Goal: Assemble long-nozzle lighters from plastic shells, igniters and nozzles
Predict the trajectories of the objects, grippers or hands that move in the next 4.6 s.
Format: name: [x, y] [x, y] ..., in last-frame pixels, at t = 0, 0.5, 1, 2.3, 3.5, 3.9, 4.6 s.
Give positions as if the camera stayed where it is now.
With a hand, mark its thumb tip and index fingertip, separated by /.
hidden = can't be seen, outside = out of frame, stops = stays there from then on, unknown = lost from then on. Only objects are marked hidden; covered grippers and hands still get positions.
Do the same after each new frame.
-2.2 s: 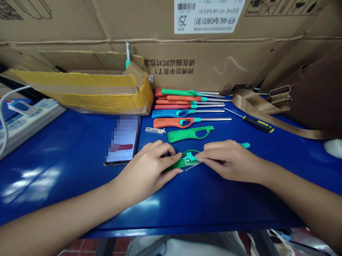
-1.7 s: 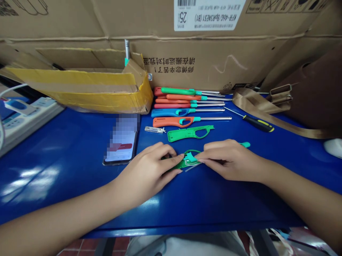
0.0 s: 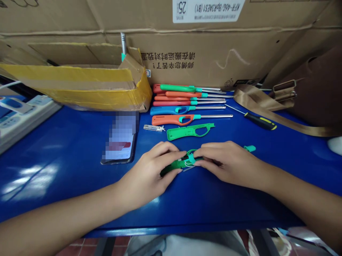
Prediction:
left hand: [179, 167]/[192, 155] [182, 168]/[193, 156] [178, 160]/[188, 155] [178, 167]/[187, 163] [178, 170]/[186, 167] stops

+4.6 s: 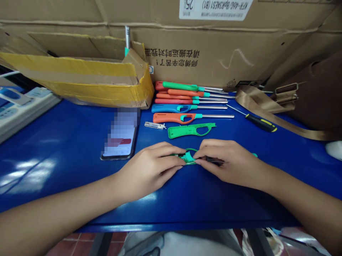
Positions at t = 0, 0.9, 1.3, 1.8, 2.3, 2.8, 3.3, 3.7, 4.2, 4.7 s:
clear gas tank with white valve: [155, 126] [155, 126] [155, 126] [155, 127] [170, 145] [180, 154] [183, 158] stops
left hand: [181, 166]/[189, 166] [181, 166]/[188, 164] [182, 166]/[188, 164] [157, 133]/[157, 126] [173, 140]/[174, 153] [182, 152]/[186, 154] [183, 155]/[188, 159] [184, 156]/[187, 161] stops
right hand: [199, 160]/[193, 163] [199, 160]/[193, 162] [199, 160]/[194, 162] [203, 158]/[198, 162] [200, 163]/[203, 164] [198, 158]/[194, 161] [199, 159]/[197, 164] stops

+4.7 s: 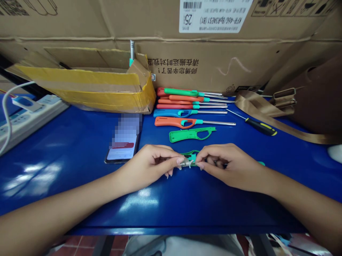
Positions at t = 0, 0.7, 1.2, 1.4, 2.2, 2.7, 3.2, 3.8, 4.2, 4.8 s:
left hand: [185, 161]/[189, 166] [185, 161]/[186, 168] [185, 163]/[187, 170] [185, 163]/[187, 170] [186, 163]/[188, 169] [187, 167]/[192, 170] [187, 164]/[191, 167] [188, 164]/[195, 165] stops

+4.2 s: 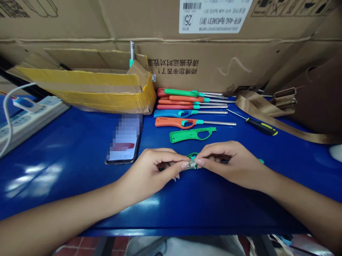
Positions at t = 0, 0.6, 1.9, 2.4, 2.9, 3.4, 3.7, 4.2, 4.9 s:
clear gas tank with white valve: [190, 164] [188, 164] [187, 165] [187, 164] [177, 165] [176, 165] [177, 163] stops
left hand: [188, 166]/[194, 165] [188, 164]/[196, 164] [185, 163]/[196, 163] [186, 163]/[195, 165] [177, 164]/[182, 165] [176, 161]/[179, 162] [174, 165]/[180, 163] stops
right hand: [196, 161]/[195, 166] [196, 160]/[195, 167] [194, 163]/[195, 169] [194, 164]/[195, 170] [197, 170]/[187, 155] [198, 168]/[188, 158] [199, 168]/[188, 157] stops

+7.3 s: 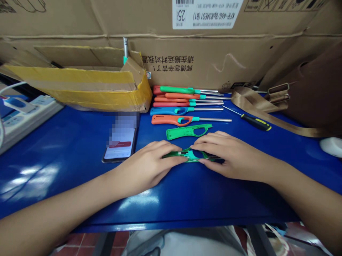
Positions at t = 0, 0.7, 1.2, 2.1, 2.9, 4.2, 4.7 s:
left hand: [174, 164]/[188, 160] [173, 164]/[186, 159] [167, 160]/[166, 157] [170, 164]/[176, 155] [174, 165]/[188, 162] [175, 166]/[189, 162] [174, 166]/[185, 163]
right hand: [202, 160]/[190, 152] [204, 159]/[192, 151] [202, 158]/[197, 158] [198, 159]/[198, 162] [199, 160]/[196, 161] [197, 157]/[192, 155] [214, 134]/[206, 134]

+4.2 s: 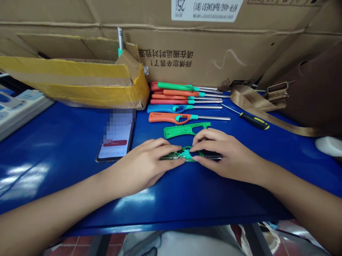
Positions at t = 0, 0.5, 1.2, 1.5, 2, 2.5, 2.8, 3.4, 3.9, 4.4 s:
open green lighter body with trigger and nozzle: [187, 154] [189, 156] [189, 159] [189, 159] [191, 157] [194, 156] [198, 157] [197, 156] [194, 156] [194, 156]
clear gas tank with white valve: hidden hidden [170, 160] [170, 160] [173, 161] [177, 159] [181, 159] [180, 158] [177, 158] [177, 159]
green plastic half-shell cover: [185, 130] [187, 130] [192, 134] [191, 140] [197, 137] [193, 133] [194, 133] [197, 130] [198, 129] [194, 131]
left hand: [172, 166]/[187, 161] [172, 166]/[184, 163] [168, 147]/[174, 126] [163, 152]/[165, 134] [164, 164]/[168, 159] [168, 161]/[173, 158] [170, 162]/[175, 157] [178, 162]/[183, 156] [176, 161]/[180, 156] [176, 161]/[183, 155]
right hand: [196, 156]/[191, 155] [213, 133]/[205, 132] [210, 127]/[209, 128] [206, 129]/[208, 132] [208, 126]/[208, 124] [205, 130]/[201, 126] [205, 132]/[198, 126] [206, 132]/[200, 123] [205, 136]/[201, 121] [196, 165]/[186, 153]

